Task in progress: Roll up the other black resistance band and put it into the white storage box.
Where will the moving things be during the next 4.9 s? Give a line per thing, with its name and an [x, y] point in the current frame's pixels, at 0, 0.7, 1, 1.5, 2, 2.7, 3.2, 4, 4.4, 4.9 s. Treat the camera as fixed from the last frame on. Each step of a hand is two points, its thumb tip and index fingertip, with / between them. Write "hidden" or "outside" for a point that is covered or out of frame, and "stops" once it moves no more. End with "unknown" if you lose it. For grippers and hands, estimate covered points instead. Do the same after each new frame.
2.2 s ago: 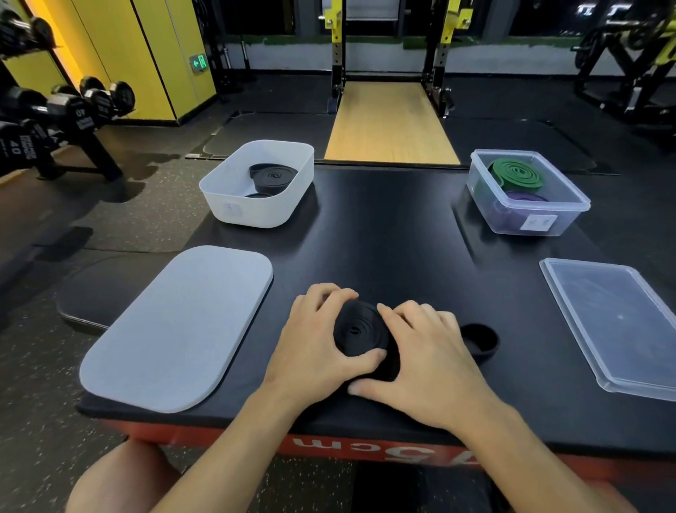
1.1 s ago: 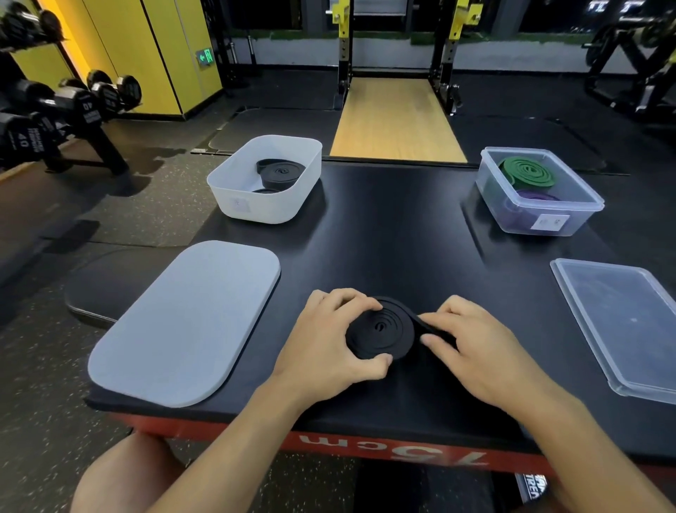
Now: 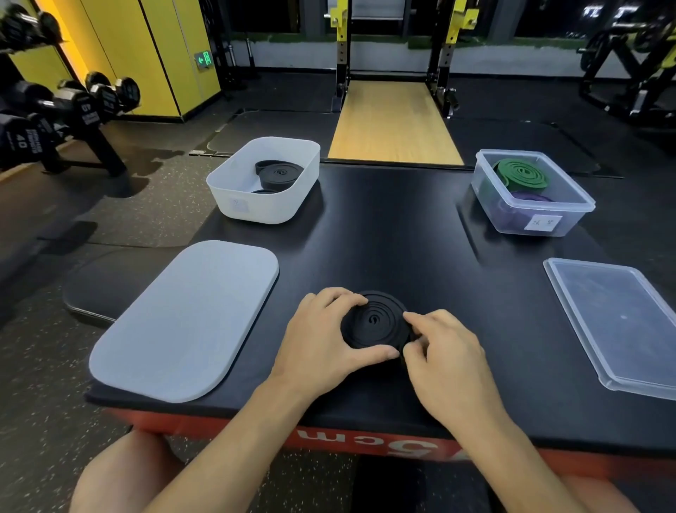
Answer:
rolled black resistance band: [375, 323] [385, 325] [380, 323] [371, 314] [294, 203] [263, 161] [269, 169] [274, 175] [272, 174] [241, 163]
left hand: [398, 352]/[370, 300] [423, 371]/[369, 308] [406, 360]/[370, 308] [388, 354]/[371, 306] [323, 252]/[304, 214] [277, 196]/[263, 174] [278, 211]/[265, 192] [284, 205]/[285, 189] [284, 201]/[283, 184] [221, 190]/[225, 184]
right hand: [414, 334]/[404, 306] [403, 352]/[402, 319] [407, 346]/[402, 324] [402, 328]/[392, 317] [337, 237]/[326, 218] [283, 206]/[283, 193] [287, 199]/[290, 199] [288, 206]/[288, 197] [289, 208]/[284, 187] [283, 226]/[285, 193]

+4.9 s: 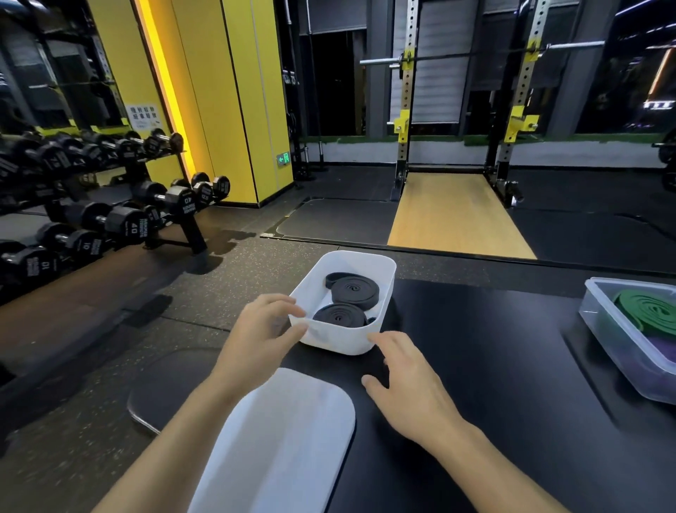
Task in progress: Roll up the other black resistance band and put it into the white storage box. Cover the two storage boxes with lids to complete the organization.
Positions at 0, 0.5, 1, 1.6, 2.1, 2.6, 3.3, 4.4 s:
white storage box: [343, 304] [343, 304] [343, 304] [344, 323] [406, 412] [440, 441] [444, 484] [444, 484]
white box lid: [277, 450] [288, 471] [344, 363] [438, 332] [440, 353] [441, 370] [432, 373] [427, 376]
left hand: [302, 324]/[307, 317] [285, 426]/[272, 383] [297, 312]/[296, 290] [365, 365]/[365, 380] [446, 469]/[454, 468] [369, 361]/[371, 370] [372, 373]/[400, 354] [377, 339]/[387, 319]
right hand: [365, 371]/[368, 329] [317, 461]/[335, 387] [410, 383]/[407, 366] [499, 357]/[486, 347] [498, 383]/[493, 379] [512, 384]/[506, 383] [529, 402]/[548, 413] [473, 346]/[473, 330]

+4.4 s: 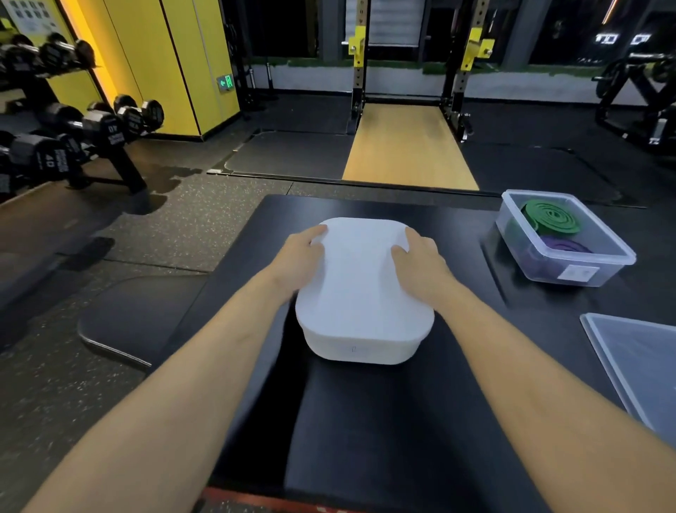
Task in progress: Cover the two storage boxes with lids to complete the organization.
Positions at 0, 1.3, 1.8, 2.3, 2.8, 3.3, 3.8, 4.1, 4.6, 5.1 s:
white storage box: [362, 341] [377, 334] [360, 340] stops
white box lid: [364, 278] [355, 282] [350, 278] stops
clear storage box: [563, 239] [563, 239] [563, 239] [561, 239] [563, 253] [565, 266] [578, 322] [585, 341] stops
clear box lid: [639, 368] [639, 368] [639, 368] [639, 368] [653, 398] outside [600, 320] [562, 304] [568, 317] [559, 316]
left hand: [317, 245]/[327, 228] [396, 276]/[401, 267] [563, 294]/[564, 265] [578, 284]/[585, 248] [571, 300]/[579, 262] [568, 308]/[583, 276] [567, 345]/[601, 354] [496, 284]/[518, 282] [522, 297]/[518, 269] [515, 234]/[496, 244]
right hand: [399, 245]/[402, 234] [433, 296]/[431, 276] [584, 342]/[584, 315] [617, 368]/[615, 358] [655, 354]/outside outside [653, 295]/[656, 288] [609, 274]/[615, 260] [608, 285]/[605, 267] [598, 290]/[601, 276]

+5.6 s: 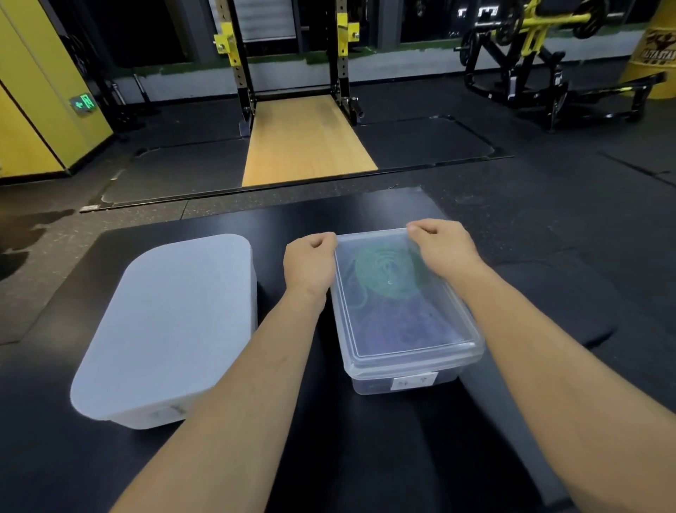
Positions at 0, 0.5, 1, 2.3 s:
clear box lid: [402, 297] [403, 297] [397, 302] [389, 301]
left hand: [333, 241]/[345, 240] [335, 238]/[334, 264] [345, 294]/[354, 301] [286, 295]/[256, 251]
right hand: [415, 223]/[406, 226] [413, 229]/[417, 253] [448, 276]/[458, 316] [372, 301]/[411, 257]

